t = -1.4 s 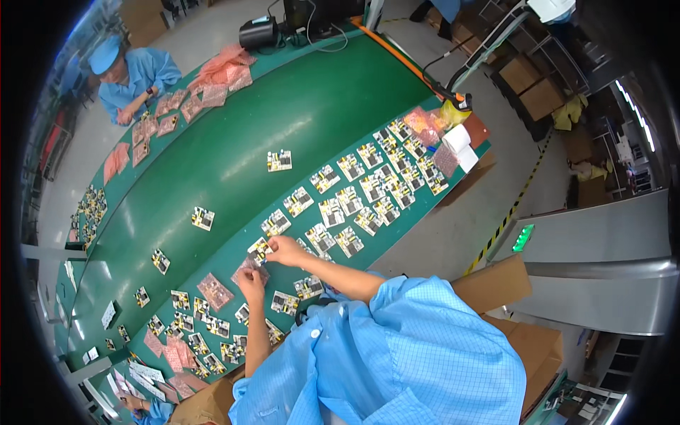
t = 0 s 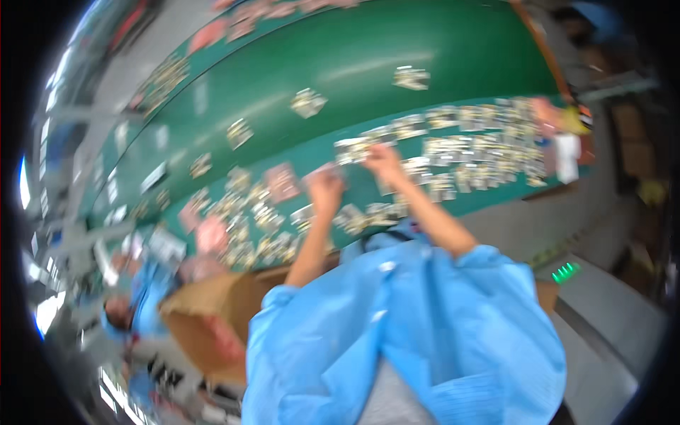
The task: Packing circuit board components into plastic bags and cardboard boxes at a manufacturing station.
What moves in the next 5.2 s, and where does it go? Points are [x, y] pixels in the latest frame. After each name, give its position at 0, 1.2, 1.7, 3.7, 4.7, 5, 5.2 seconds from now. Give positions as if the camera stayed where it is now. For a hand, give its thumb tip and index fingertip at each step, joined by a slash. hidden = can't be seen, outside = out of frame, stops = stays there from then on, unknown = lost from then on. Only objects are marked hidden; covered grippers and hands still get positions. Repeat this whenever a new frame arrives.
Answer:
circuit board with yellow and black parts: [352, 151] [348, 169] [345, 172] [304, 174] stops
pink bubble bag: [322, 176] [332, 174] [335, 175] [304, 174] stops
circuit board with yellow and black parts: [411, 78] [411, 78] [411, 78] [438, 76] [354, 160] [367, 155] [365, 154]
pink bubble bag: hidden hidden hidden [208, 200] [333, 172] [338, 169] [339, 171]
left hand: [339, 180]/[337, 179] [338, 176]/[335, 173] [343, 174]/[340, 171] [226, 206]/[222, 208] [342, 188]/[340, 182] [352, 180]/[347, 174] [354, 174]/[352, 171]
right hand: [365, 162]/[367, 155] [357, 175]/[358, 168] [354, 176]/[355, 168] [448, 88]/[463, 67] [356, 172]/[365, 149] [366, 151]/[381, 142] [371, 151]/[381, 147]

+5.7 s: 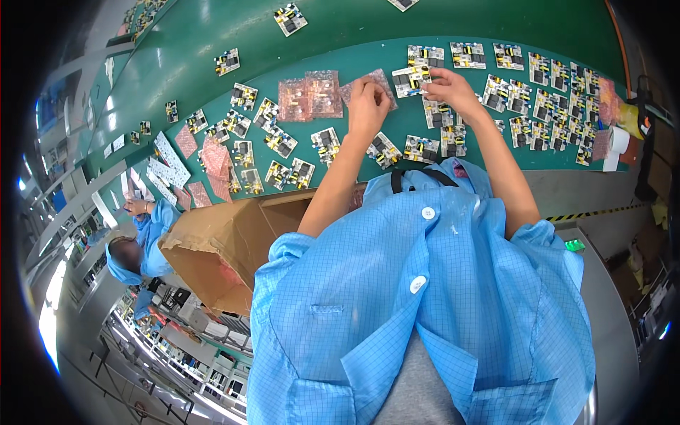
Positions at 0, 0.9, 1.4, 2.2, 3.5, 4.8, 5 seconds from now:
circuit board with yellow and black parts: [411, 81] [411, 75] [421, 79] [411, 89] [397, 88] [378, 88] [368, 96]
pink bubble bag: [369, 91] [375, 86] [385, 98] [377, 94] [382, 88] [373, 89] [363, 97]
left hand: [382, 95]/[379, 91] [383, 90]/[380, 86] [397, 102]/[393, 98] [386, 97]/[385, 95] [389, 95]/[388, 91] [360, 82]/[350, 71] [344, 87]/[359, 85]
right hand: [423, 86]/[424, 75] [423, 87]/[427, 73] [433, 92]/[437, 77] [426, 98]/[429, 82] [408, 98]/[414, 84] [401, 93]/[400, 82] [386, 99]/[381, 88]

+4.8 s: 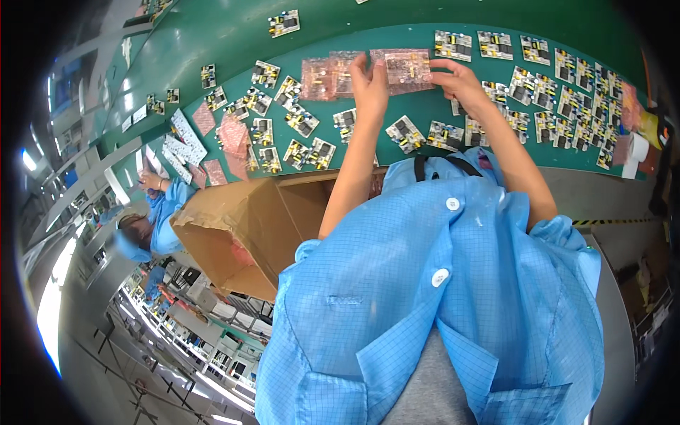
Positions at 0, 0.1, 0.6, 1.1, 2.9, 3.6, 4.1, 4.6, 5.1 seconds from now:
circuit board with yellow and black parts: [406, 69] [395, 77] [347, 73] stops
pink bubble bag: [401, 70] [390, 78] [347, 73] stops
circuit board with yellow and black parts: hidden hidden hidden outside [442, 66] [430, 71] [428, 74] [424, 67] [413, 76]
pink bubble bag: hidden hidden hidden [235, 127] [399, 80] [400, 81] [405, 78] [410, 75] [403, 77]
left hand: [387, 63]/[377, 52] [371, 67]/[385, 66] [324, 92]/[334, 107] [249, 125]/[232, 124] [409, 84]/[407, 76] [407, 84]/[404, 81] [409, 84]/[406, 79] [412, 81]/[409, 76] [418, 79]/[415, 73]
right hand: [428, 77]/[427, 67] [412, 82]/[408, 71] [352, 42]/[351, 36] [487, 0]/outside [445, 63]/[452, 59] [441, 77]/[442, 66] [441, 83]/[441, 72] [438, 79]/[439, 66] [428, 84]/[429, 73]

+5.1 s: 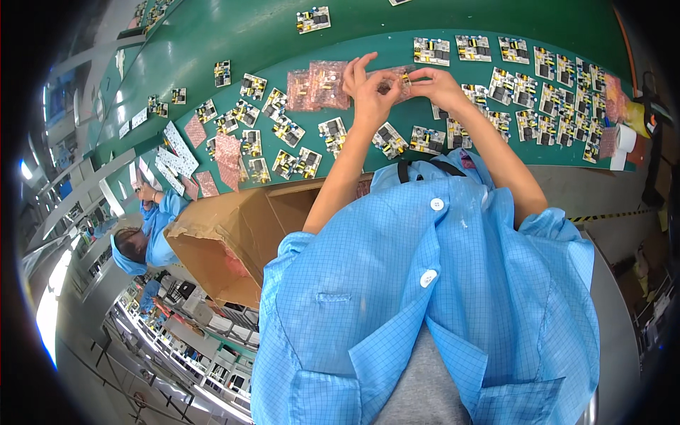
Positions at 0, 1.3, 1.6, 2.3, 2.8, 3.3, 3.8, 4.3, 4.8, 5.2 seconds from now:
circuit board with yellow and black parts: [394, 83] [300, 88] stops
pink bubble bag: [385, 85] [300, 88] stops
circuit board with yellow and black parts: [399, 1] outside [363, 52] [328, 116] [390, 96] [420, 74] [425, 76] [435, 69] [428, 69] [421, 71]
pink bubble bag: hidden [228, 151] [227, 153] [264, 134] [366, 100] [377, 83] [378, 84] [395, 91] [388, 88] [385, 89]
left hand: [398, 85]/[395, 80] [238, 152]/[227, 148] [237, 154]/[230, 151] [246, 147]/[251, 133] [349, 111]/[355, 110] [374, 101]/[362, 105] [381, 98]/[382, 83] [385, 77]/[380, 70] [400, 90]/[397, 86] [395, 89]/[393, 86]
right hand: [409, 90]/[410, 79] outside [384, 62]/[385, 52] [364, 104]/[350, 106] [391, 102]/[390, 88] [416, 67]/[424, 67] [429, 76]/[433, 69] [443, 73]/[446, 63] [436, 80]/[439, 68] [430, 84]/[433, 72]

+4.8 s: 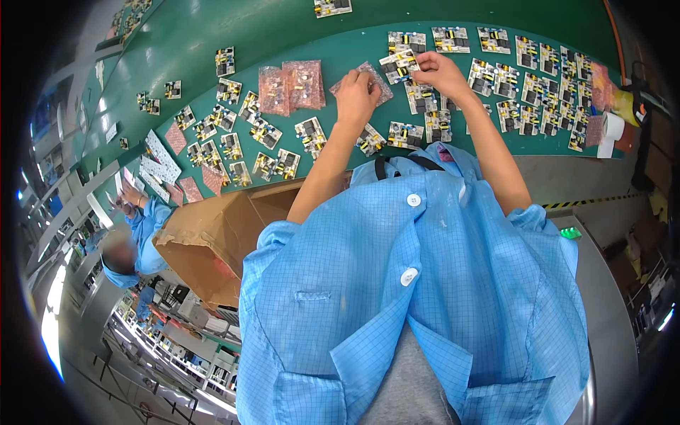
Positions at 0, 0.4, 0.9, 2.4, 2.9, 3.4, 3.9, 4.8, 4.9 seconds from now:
circuit board with yellow and black parts: [399, 66] [392, 68] [392, 64] [384, 76] [379, 81] [374, 80] stops
left hand: [375, 86]/[371, 82] [370, 85]/[368, 82] [366, 85]/[363, 82] stops
right hand: [411, 74]/[414, 62] [406, 79]/[408, 66] [409, 78]/[410, 64] [393, 83]/[398, 79] [388, 89]/[396, 80] [386, 92]/[391, 78] [384, 91]/[389, 80] [380, 88]/[385, 80] [378, 88]/[385, 81]

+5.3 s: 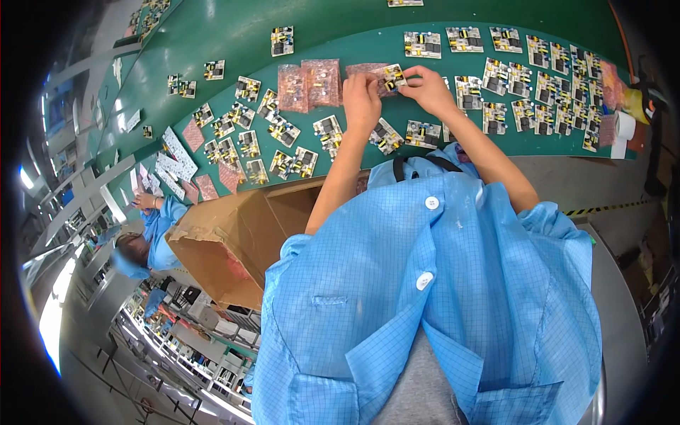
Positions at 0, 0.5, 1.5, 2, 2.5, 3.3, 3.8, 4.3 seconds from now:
circuit board with yellow and black parts: [388, 79] [385, 79] [382, 83] [371, 84] [365, 102] [361, 114] [359, 102] [331, 88]
pink bubble bag: [369, 80] [370, 83] [370, 85] [359, 89] [351, 108] [356, 116] [356, 104] [330, 89]
left hand: [372, 83]/[372, 81] [374, 83]/[372, 80] [380, 84]/[376, 80] [313, 74]/[325, 63] [370, 102]/[368, 87] [372, 104]/[371, 90] [324, 101]/[355, 86] [321, 92]/[329, 88]
right hand: [397, 89]/[402, 78] [398, 88]/[401, 76] [395, 92]/[398, 82] [399, 87]/[392, 79] [392, 101]/[381, 93] [388, 118]/[377, 108] [384, 101]/[379, 92] [336, 83]/[337, 74]

